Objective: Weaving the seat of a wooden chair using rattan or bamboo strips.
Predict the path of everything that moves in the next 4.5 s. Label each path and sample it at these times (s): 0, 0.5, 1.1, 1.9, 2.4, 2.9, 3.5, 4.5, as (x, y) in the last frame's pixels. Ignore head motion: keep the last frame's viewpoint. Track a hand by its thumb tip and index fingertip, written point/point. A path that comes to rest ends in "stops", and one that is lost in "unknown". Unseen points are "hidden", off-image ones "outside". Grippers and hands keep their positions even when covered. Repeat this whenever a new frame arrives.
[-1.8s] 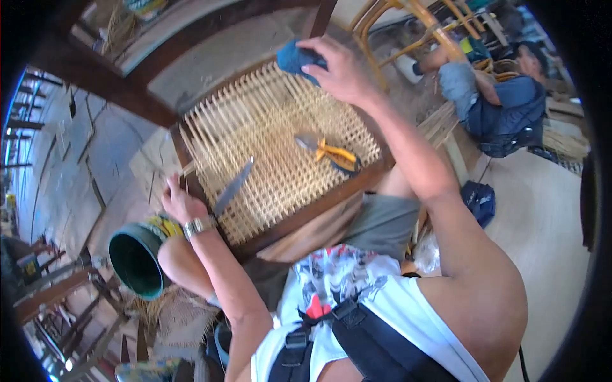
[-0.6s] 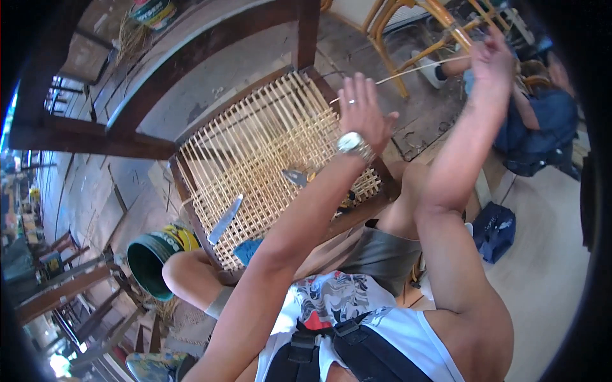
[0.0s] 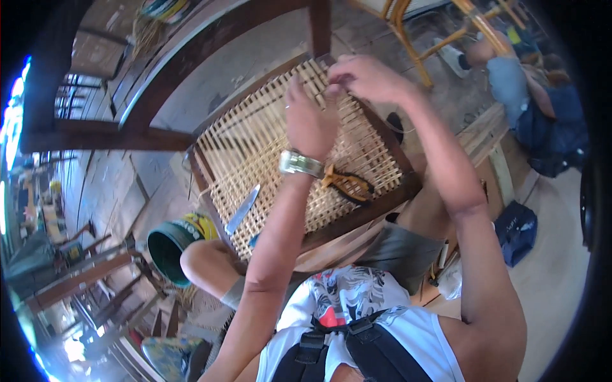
long thin rattan strip: (335, 84) (335, 70) (352, 69) (326, 71) (328, 76) (342, 84) (348, 84) (338, 92)
left hand: (331, 88)/(307, 80) (326, 66)/(307, 74) (262, 183)/(247, 176) (275, 126)/(273, 125) (333, 93)/(317, 94) (332, 92)/(322, 96) (336, 92)/(323, 95) (325, 94)/(311, 95)
right hand: (341, 83)/(336, 83) (341, 72)/(340, 70) (362, 72)/(359, 70) (334, 72)/(338, 71) (336, 79)/(340, 76) (353, 83)/(354, 80) (363, 80)/(362, 78) (347, 91)/(349, 88)

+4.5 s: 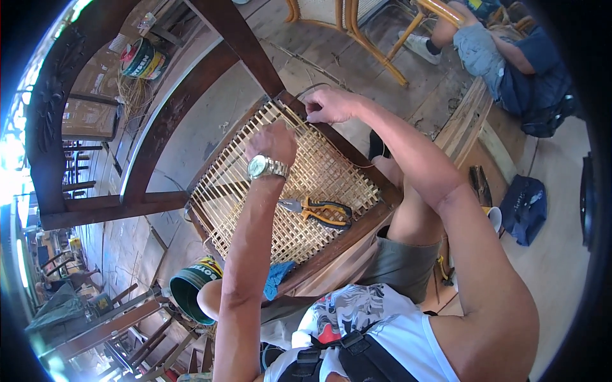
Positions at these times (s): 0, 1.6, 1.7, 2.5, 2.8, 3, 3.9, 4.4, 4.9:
steel knife: hidden hidden hidden hidden (280, 150) hidden hidden (242, 155) (260, 154)
long thin rattan strip: (303, 123) (301, 125) (301, 125) (303, 126) (304, 125) (307, 125) (296, 127) (266, 129) (285, 130)
left hand: (289, 130)/(279, 133) (286, 138)/(277, 141) (286, 138)/(278, 143) (278, 145)/(273, 146) (281, 149)/(275, 156) (283, 144)/(277, 150) (270, 150)/(263, 158) (244, 157)/(241, 161) (277, 150)/(268, 157)
right hand: (311, 120)/(313, 116) (308, 124)/(312, 119) (308, 124)/(312, 119) (308, 123)/(313, 116) (309, 122)/(312, 116) (312, 122)/(314, 117) (304, 111)/(316, 108) (277, 130)/(280, 127) (290, 129)/(291, 124)

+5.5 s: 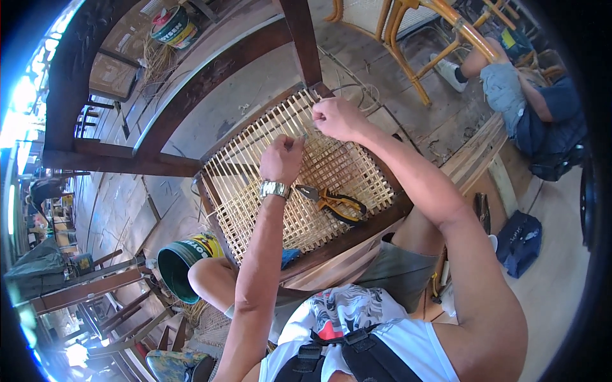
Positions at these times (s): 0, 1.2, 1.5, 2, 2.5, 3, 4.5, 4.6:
steel knife: (300, 141) (289, 150) (288, 148) (286, 146) (281, 148) hidden (242, 195) (238, 197)
long thin rattan strip: (312, 119) (306, 125) (308, 125) (301, 126) (305, 125) (300, 130) (347, 110) (338, 103)
left hand: (301, 138)/(291, 146) (289, 144)/(277, 152) (290, 143)/(279, 151) (288, 144)/(279, 153) (282, 147)/(274, 156) (283, 140)/(272, 149) (244, 191)/(237, 199) (231, 194)/(223, 204)
right hand: (316, 123)/(318, 120) (312, 125)/(316, 122) (315, 126)/(318, 123) (310, 125)/(312, 122) (315, 123)/(316, 122) (308, 130)/(311, 124) (357, 110)/(355, 106) (345, 101)/(345, 96)

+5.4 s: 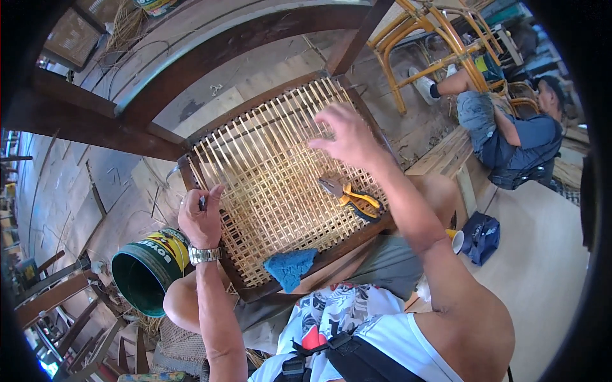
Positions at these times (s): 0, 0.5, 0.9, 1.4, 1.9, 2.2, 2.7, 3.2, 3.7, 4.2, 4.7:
steel knife: (203, 202) (198, 204) (195, 208) (201, 204) (205, 195) (204, 195) (189, 209) (230, 174) (268, 145) (273, 145) (278, 145)
long thin rattan strip: (273, 166) (272, 169) (282, 164) (280, 159) (278, 157) (275, 154) (260, 167) (373, 105) (300, 121) (310, 124) (308, 125)
left hand: (218, 188)/(206, 200) (214, 188)/(202, 202) (212, 191)/(202, 207) (218, 188)/(208, 203) (222, 183)/(209, 198) (221, 183)/(209, 198) (198, 199)/(184, 201) (345, 152)/(344, 144) (272, 149)/(266, 156) (282, 138)/(271, 144) (278, 146)/(268, 159)
right hand: (309, 145)/(316, 127) (326, 154)/(333, 126) (348, 133)/(350, 106) (354, 134)/(358, 117) (354, 133)/(346, 113) (352, 131)/(344, 117) (280, 140)/(277, 142) (405, 54)/(395, 50) (321, 117)/(324, 116) (325, 121)/(328, 118) (325, 120)/(328, 119)

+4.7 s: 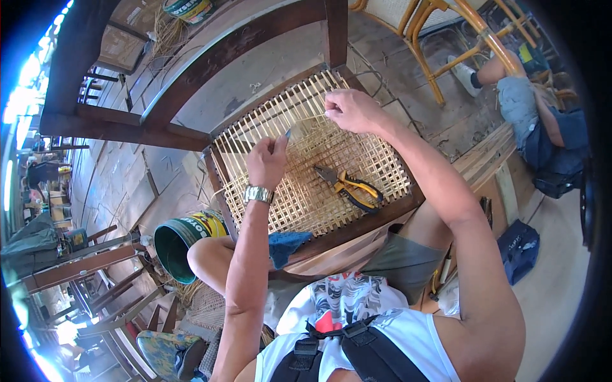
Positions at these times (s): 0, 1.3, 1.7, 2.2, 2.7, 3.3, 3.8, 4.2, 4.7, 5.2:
steel knife: (286, 137) (291, 130) (291, 131) (298, 133) (285, 127) (265, 119) (276, 140) (283, 142) (286, 141) hidden
long thin rattan strip: (314, 117) (314, 117) (314, 117) (320, 116) (303, 128) (278, 122) (291, 111) (275, 114) (279, 105) (284, 98)
left hand: (284, 138)/(278, 149) (292, 133)/(282, 140) (297, 133)/(288, 135) (296, 135)/(288, 135) (295, 133)/(286, 136) (262, 128)/(255, 130) (273, 139)/(266, 142) (279, 144)/(274, 153) (282, 145)/(279, 153) (290, 136)/(282, 141)
right hand: (330, 111)/(334, 110) (329, 113)/(332, 110) (324, 113)/(328, 111) (332, 113)/(335, 112) (313, 127)/(319, 123) (286, 128)/(279, 124) (299, 111)/(302, 111) (285, 114)/(293, 111) (280, 111)/(294, 106) (282, 109)/(296, 103)

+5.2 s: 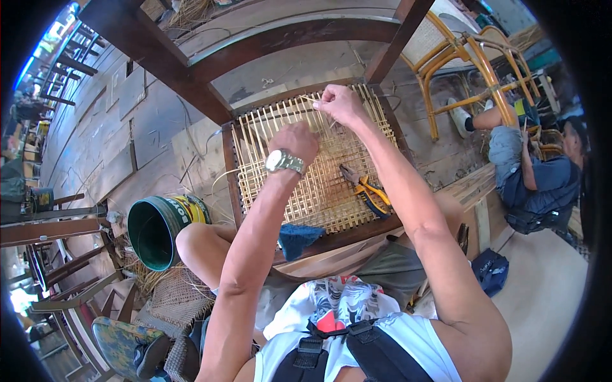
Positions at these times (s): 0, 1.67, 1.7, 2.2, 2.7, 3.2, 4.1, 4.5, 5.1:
steel knife: hidden (314, 133) (314, 133) (291, 132) (262, 132) (241, 158) (246, 156) stops
long thin rattan strip: (308, 98) (336, 124) (336, 124) (332, 129) (291, 127) (228, 181) stops
left hand: (315, 134)/(303, 137) (314, 133)/(305, 134) (315, 133)/(305, 134) (309, 132)/(296, 142) (261, 141)/(250, 155) (241, 162)/(235, 172) (247, 158)/(241, 168) stops
right hand: (312, 107)/(325, 106) (347, 123)/(348, 124) (347, 124)/(349, 124) (334, 132)/(336, 129) (305, 118)/(302, 120) (318, 96)/(318, 84) (326, 94)/(327, 81) (328, 93)/(330, 83) (328, 91)/(327, 78)

